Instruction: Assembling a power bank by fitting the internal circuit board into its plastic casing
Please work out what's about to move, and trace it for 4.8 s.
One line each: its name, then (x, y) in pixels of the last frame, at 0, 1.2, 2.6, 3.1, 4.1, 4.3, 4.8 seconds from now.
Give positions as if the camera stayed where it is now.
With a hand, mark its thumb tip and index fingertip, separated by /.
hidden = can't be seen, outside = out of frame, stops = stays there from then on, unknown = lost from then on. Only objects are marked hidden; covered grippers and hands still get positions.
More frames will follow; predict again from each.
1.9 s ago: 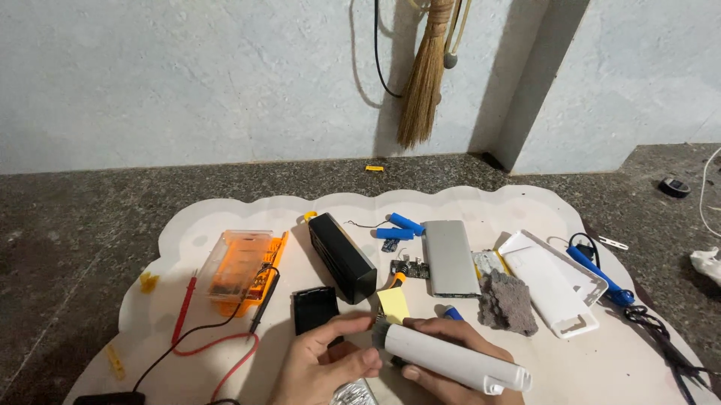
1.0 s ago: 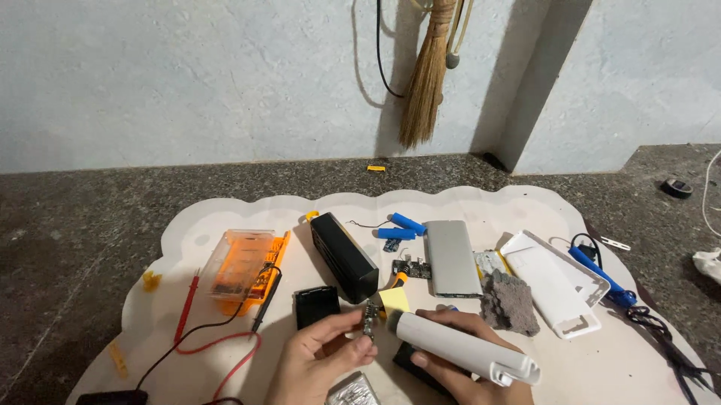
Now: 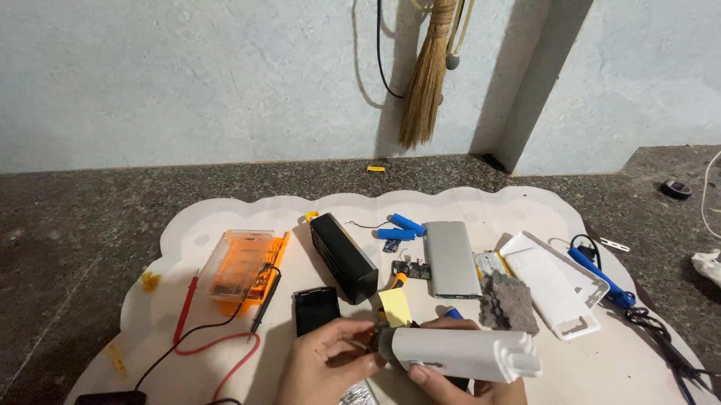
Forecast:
white plastic cleaning brush: (460, 353) (469, 338) (490, 355) (489, 355) stops
small narrow circuit board: (376, 336) (383, 332) (389, 359) (387, 358) stops
left hand: (383, 360)/(375, 328) (375, 352)/(374, 322) (360, 369)/(373, 349) (361, 368)/(373, 344) (358, 361)/(370, 345) stops
right hand: (412, 374)/(428, 332) (421, 346)/(440, 316) (440, 366)/(453, 324) (440, 366)/(450, 323) (437, 367)/(448, 327) stops

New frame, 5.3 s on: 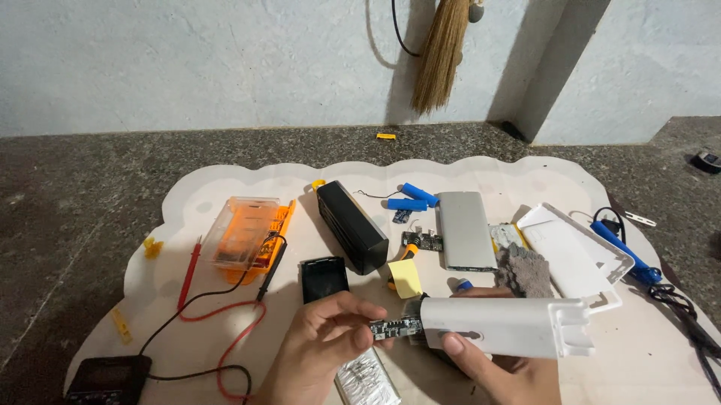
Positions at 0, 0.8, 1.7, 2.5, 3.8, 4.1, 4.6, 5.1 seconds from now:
white plastic cleaning brush: (501, 326) (519, 328) (489, 337) (483, 337) (491, 326) (476, 336) (472, 336) (489, 322)
small narrow circuit board: (395, 327) (393, 305) (391, 305) (391, 304) (393, 295) stops
left hand: (369, 335)/(377, 316) (384, 337)/(382, 308) (394, 342)/(390, 285) (393, 339)/(390, 287) (381, 315)/(385, 287) (379, 313)/(373, 294) (382, 315)/(364, 303) (380, 313)/(363, 298)
right hand: (446, 337)/(462, 297) (461, 329)/(480, 295) (430, 348)/(448, 301) (429, 346)/(444, 303) (436, 329)/(452, 294) (421, 336)/(436, 305) (416, 336)/(435, 305) (435, 318)/(456, 296)

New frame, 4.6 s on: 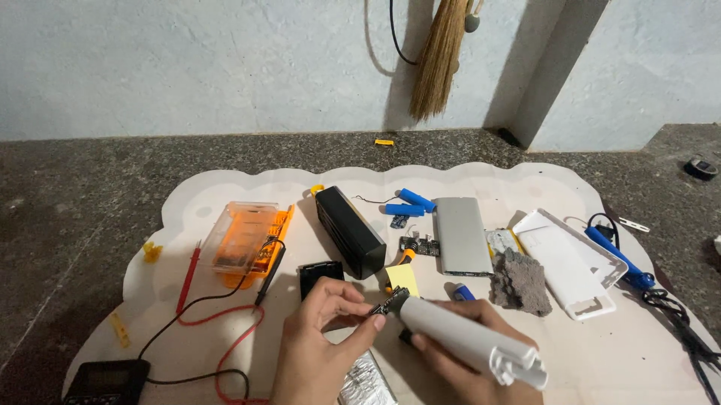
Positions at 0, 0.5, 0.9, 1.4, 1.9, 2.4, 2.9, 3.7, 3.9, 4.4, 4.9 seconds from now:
white plastic cleaning brush: (469, 340) (485, 325) (490, 327) (470, 339) (460, 348) (477, 335) (467, 349) (466, 350) (477, 346) (479, 327) (518, 304)
small narrow circuit board: (390, 301) (388, 301) (389, 303) (388, 304) (391, 303) (386, 304) (386, 309) (389, 309) (386, 307) (388, 304) (375, 294)
left hand: (379, 319)/(362, 307) (378, 317)/(361, 302) (378, 319)/(361, 301) (378, 319)/(363, 300) (377, 321)/(364, 300) (377, 319)/(361, 297) (379, 322)/(364, 300) (381, 321)/(368, 316) (377, 321)/(364, 305) (378, 321)/(359, 301) (365, 307)/(344, 297)
right hand: (414, 339)/(433, 309) (432, 322)/(453, 300) (436, 323)/(455, 296) (419, 336)/(436, 303) (406, 352)/(420, 316) (423, 332)/(438, 286) (413, 345)/(419, 300) (411, 343)/(417, 302) (419, 341)/(428, 301) (430, 323)/(435, 289) (465, 294)/(473, 267)

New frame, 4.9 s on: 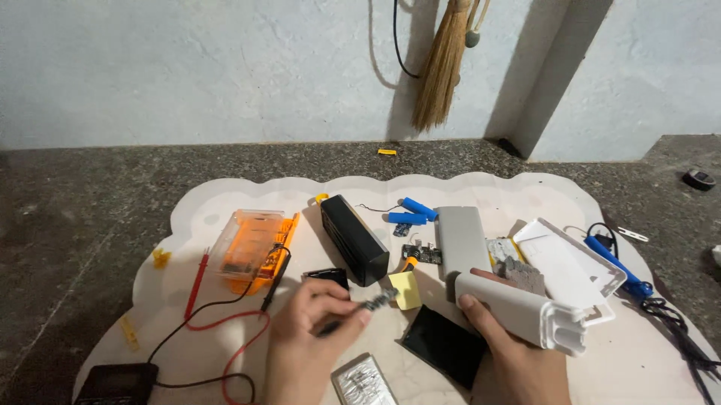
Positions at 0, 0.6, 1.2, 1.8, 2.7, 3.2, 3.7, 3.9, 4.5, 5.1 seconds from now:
white plastic cleaning brush: (517, 311) (478, 344) (459, 356) (465, 343) (484, 330) (473, 337) (477, 344) (490, 324) (473, 345) (452, 362)
small narrow circuit board: (379, 300) (370, 288) (384, 320) (389, 327) (391, 327) (385, 323) (386, 319) stops
left hand: (369, 313)/(348, 303) (349, 301)/(349, 293) (382, 328)/(375, 310) (387, 338)/(378, 311) (386, 335)/(375, 313) (386, 328)/(371, 313) (380, 324)/(365, 314) (378, 324)/(361, 303) stops
right hand: (466, 300)/(474, 274) (425, 342)/(441, 303) (407, 357)/(421, 314) (416, 346)/(429, 316) (436, 332)/(455, 304) (425, 342)/(455, 313) (422, 353)/(442, 325) (441, 322)/(455, 306) (420, 346)/(438, 327) (404, 366)/(411, 334)

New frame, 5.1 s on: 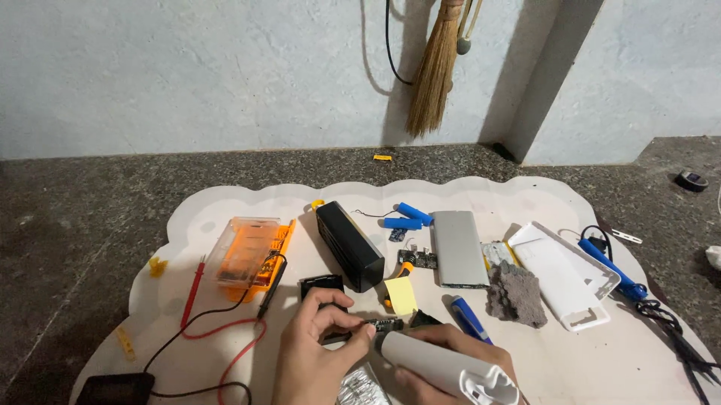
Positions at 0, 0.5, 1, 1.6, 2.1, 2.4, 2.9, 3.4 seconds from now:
white plastic cleaning brush: (445, 367) (460, 352) (457, 349) (459, 356) (449, 357) (469, 348) (478, 343) (477, 343)
small narrow circuit board: (385, 325) (382, 326) (382, 326) (380, 328) (378, 324) (376, 310) (358, 313) (340, 311)
left hand: (372, 327)/(353, 311) (373, 331)/(356, 310) (373, 332)/(355, 313) (374, 331)/(356, 309) (368, 328)/(351, 310) (359, 316)/(353, 303) (340, 299)/(351, 283) (328, 299)/(338, 280)
right hand: (398, 372)/(405, 339) (408, 362)/(417, 327) (414, 366)/(445, 320) (408, 362)/(412, 326) (406, 370)/(405, 330) (416, 359)/(425, 320) (422, 349)/(435, 316) (422, 349)/(436, 321)

